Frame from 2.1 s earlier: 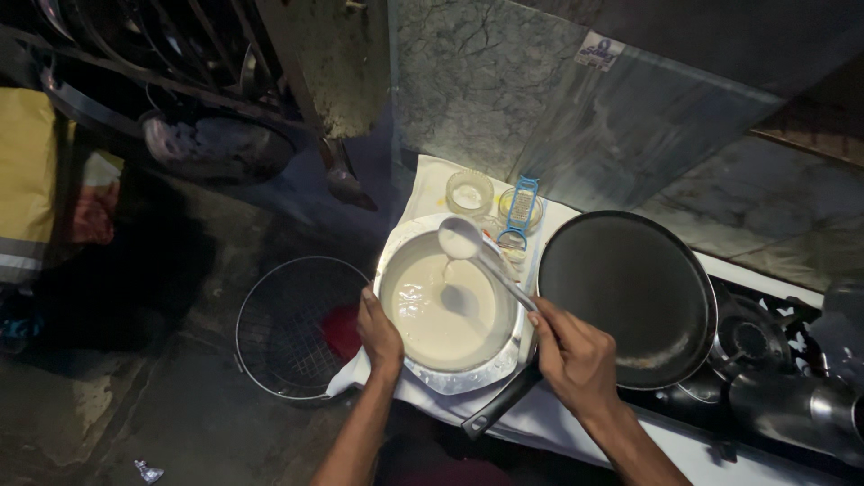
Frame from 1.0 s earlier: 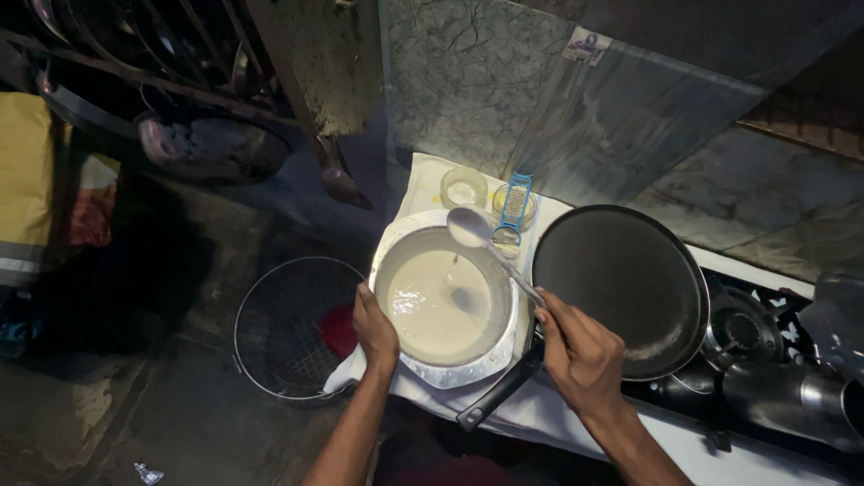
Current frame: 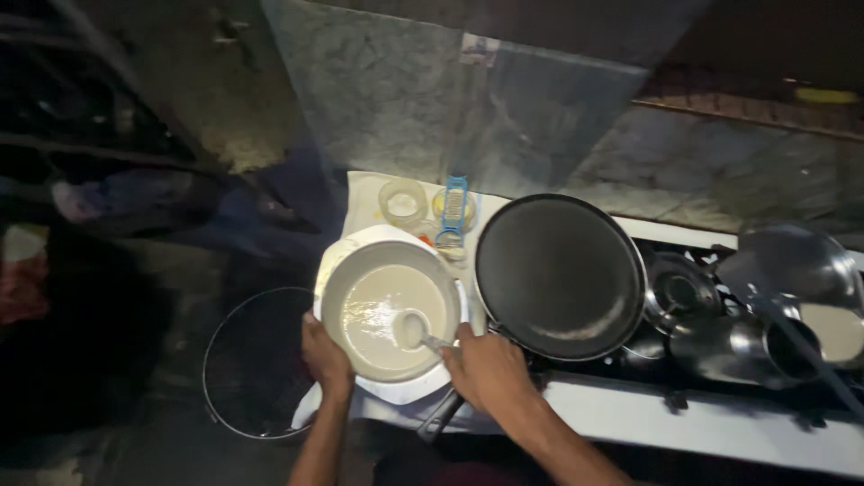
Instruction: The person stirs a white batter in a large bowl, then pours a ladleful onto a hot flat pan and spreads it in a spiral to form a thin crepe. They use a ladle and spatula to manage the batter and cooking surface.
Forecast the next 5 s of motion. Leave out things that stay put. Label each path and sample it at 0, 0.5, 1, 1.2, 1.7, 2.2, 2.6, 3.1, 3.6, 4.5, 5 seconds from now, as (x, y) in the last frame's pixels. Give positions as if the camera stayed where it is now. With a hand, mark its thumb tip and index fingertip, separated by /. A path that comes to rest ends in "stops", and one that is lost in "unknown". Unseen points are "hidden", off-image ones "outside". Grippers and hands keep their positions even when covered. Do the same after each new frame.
steel ladle: (435, 344) (462, 344) (462, 344) (462, 344) (462, 344) (462, 344) (462, 344) (462, 344) (437, 332) (442, 318) (448, 322)
left hand: (309, 316)/(327, 306) (436, 302)/(409, 269) (557, 287)/(548, 257) (558, 279)/(560, 268) (554, 286)/(556, 253) (549, 293)/(545, 260) (546, 292)/(543, 265) (526, 281)/(518, 254) (356, 317)/(300, 317) (346, 339)/(336, 323) (346, 344)/(331, 328)
right hand: (444, 350)/(463, 341) (523, 326)/(536, 297) (576, 300)/(595, 257) (586, 296)/(597, 260) (611, 284)/(603, 269) (568, 311)/(587, 264) (568, 291)/(584, 247) (569, 280)/(576, 273) (459, 329)/(456, 322) (466, 314)/(465, 307) (560, 397)/(556, 414)

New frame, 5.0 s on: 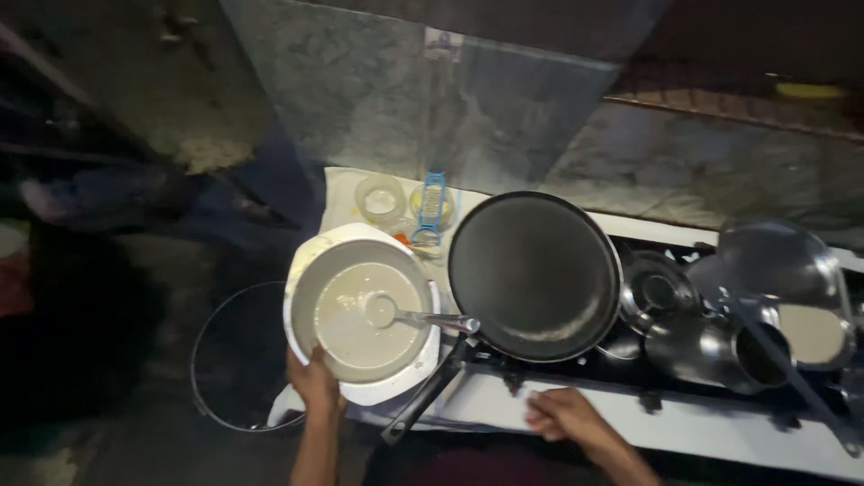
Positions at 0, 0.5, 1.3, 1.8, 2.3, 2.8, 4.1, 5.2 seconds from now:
steel ladle: (421, 319) (421, 319) (421, 319) (421, 319) (421, 319) (421, 319) (502, 267) (613, 279)
large metal batter bowl: (362, 312) (364, 315) (364, 315) (364, 314) (363, 313) (358, 315) (434, 238) (441, 215)
left hand: (321, 341)/(307, 325) (320, 344)/(308, 327) (320, 346)/(304, 330) (319, 344)/(308, 329) (319, 342)/(306, 326) (315, 344)/(302, 327) (367, 251)/(349, 220) (374, 235)/(359, 207)
right hand: (537, 392)/(533, 409) (526, 385)/(509, 398) (526, 385)/(510, 398) (525, 384)/(511, 398) (523, 384)/(509, 399) (506, 385)/(515, 403) (549, 270)/(547, 278) (700, 316)/(672, 320)

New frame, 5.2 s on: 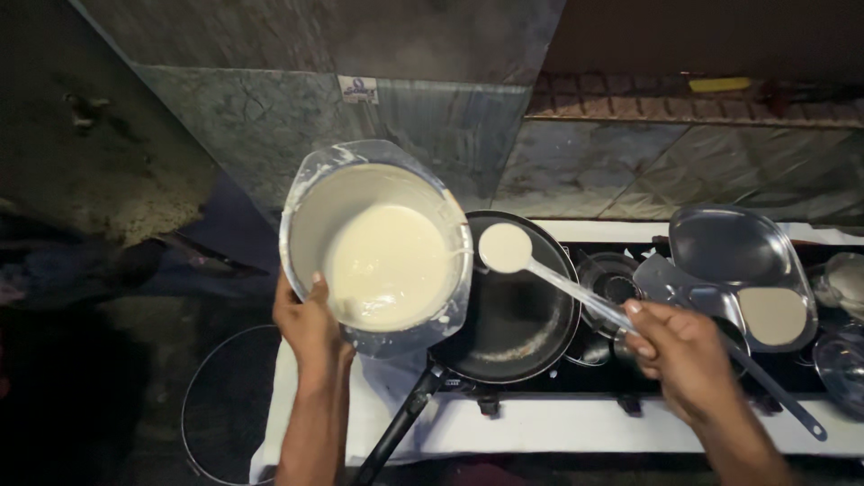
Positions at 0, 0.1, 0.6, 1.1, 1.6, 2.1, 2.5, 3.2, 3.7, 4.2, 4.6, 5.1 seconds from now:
steel ladle: (564, 285) (559, 296) (542, 304) (551, 284) (555, 288) (467, 299) (483, 292) (544, 301) (543, 304) (536, 300) (536, 298) (544, 297)
large metal batter bowl: (377, 248) (367, 254) (350, 272) (347, 274) (363, 272) (394, 267) (383, 272) (295, 302) (291, 352) (298, 355) stops
left hand: (321, 274)/(304, 251) (310, 281)/(292, 258) (297, 304)/(279, 280) (293, 305)/(273, 279) (308, 299)/(288, 275) (336, 290)/(319, 262) (325, 298)/(305, 270) (243, 342)/(226, 322) (252, 389)/(236, 367) (263, 391)/(245, 373) (391, 389)/(378, 371) (434, 398)/(418, 403)
right hand: (635, 310)/(614, 317) (622, 323)/(606, 324) (586, 334)/(582, 331) (599, 337)/(601, 327) (604, 321)/(595, 334) (504, 328)/(506, 321) (534, 310)/(524, 312) (586, 333)/(580, 330) (578, 340)/(580, 331) (576, 341)/(578, 334) (580, 339)/(578, 334) (586, 335)/(580, 337)

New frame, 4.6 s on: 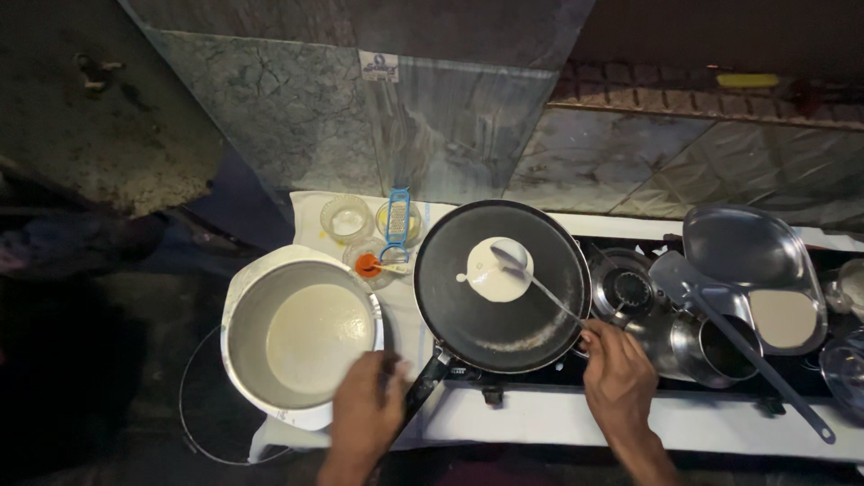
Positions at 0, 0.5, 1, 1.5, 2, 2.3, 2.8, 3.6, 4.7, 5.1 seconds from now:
steel ladle: (545, 290) (554, 289) (542, 293) (548, 298) (551, 305) (517, 304) (516, 297) (553, 311) (551, 316) (544, 320)
left hand: (397, 374)/(384, 355) (439, 385)/(422, 389) (442, 386)/(423, 395) (441, 384)/(422, 391) (440, 383)/(421, 393) (439, 384)/(421, 394) (438, 384)/(419, 395) (440, 383)/(419, 392) stops
right hand: (591, 334)/(589, 329) (597, 330)/(589, 332) (576, 319)/(572, 320) (579, 324)/(573, 326) (584, 332)/(578, 333) (557, 332)/(551, 335) (557, 323)/(552, 327) (591, 338)/(587, 337) stops

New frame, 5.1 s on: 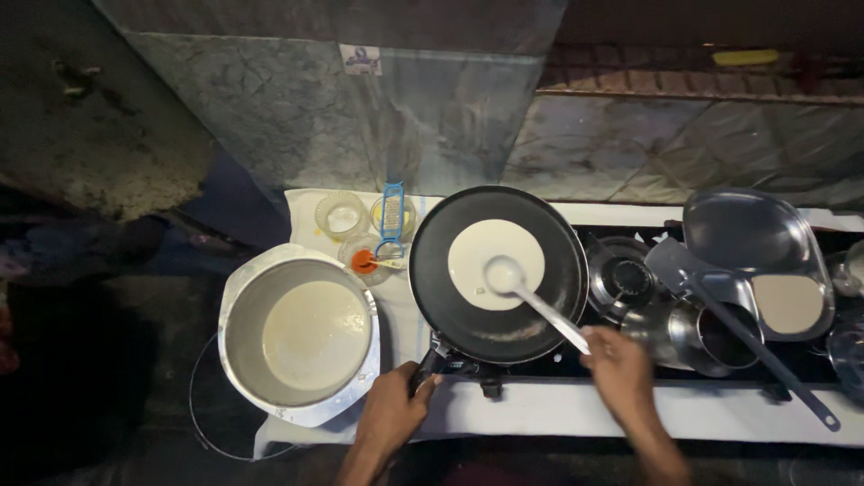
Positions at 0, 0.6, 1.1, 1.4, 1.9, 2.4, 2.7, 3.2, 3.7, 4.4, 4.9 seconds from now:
steel ladle: (541, 306) (548, 307) (515, 302) (563, 291) (523, 317) (533, 261) (507, 307) (566, 279) (508, 312) (533, 263) (528, 339)
right hand: (586, 325)/(582, 324) (593, 331)/(589, 328) (564, 324)/(559, 323) (604, 316)/(604, 313) (574, 340)/(572, 339) (573, 282)/(571, 283) (555, 325)/(552, 329) (610, 303)/(607, 302) (554, 329)/(554, 330) (570, 283)/(567, 288) (577, 362)/(574, 363)

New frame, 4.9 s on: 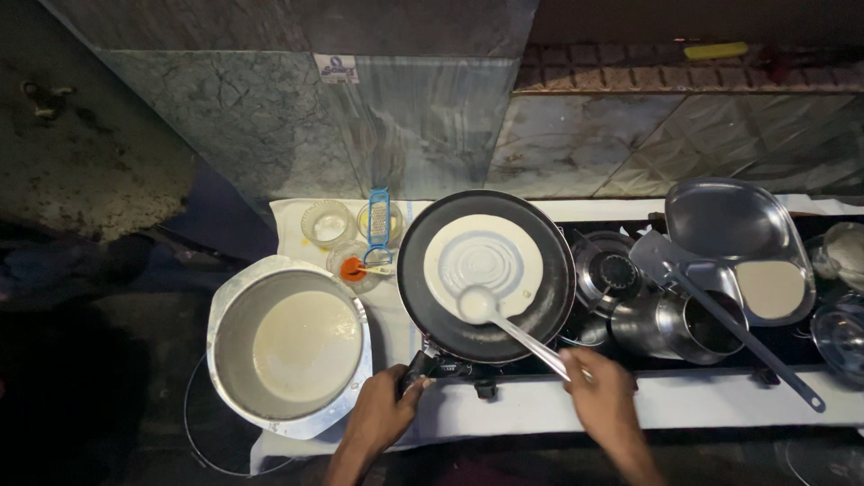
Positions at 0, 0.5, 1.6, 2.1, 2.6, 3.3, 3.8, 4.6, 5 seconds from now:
steel ladle: (517, 333) (548, 265) (574, 289) (471, 271) (548, 352) (513, 244) (474, 321) (584, 306) (530, 242)
right hand: (565, 354)/(563, 355) (585, 288)/(584, 294) (614, 315)/(614, 314) (513, 285)/(510, 289) (599, 377)/(598, 378) (550, 263)/(546, 267) (520, 336)/(519, 338) (626, 336)/(626, 335) (568, 262)/(563, 268)

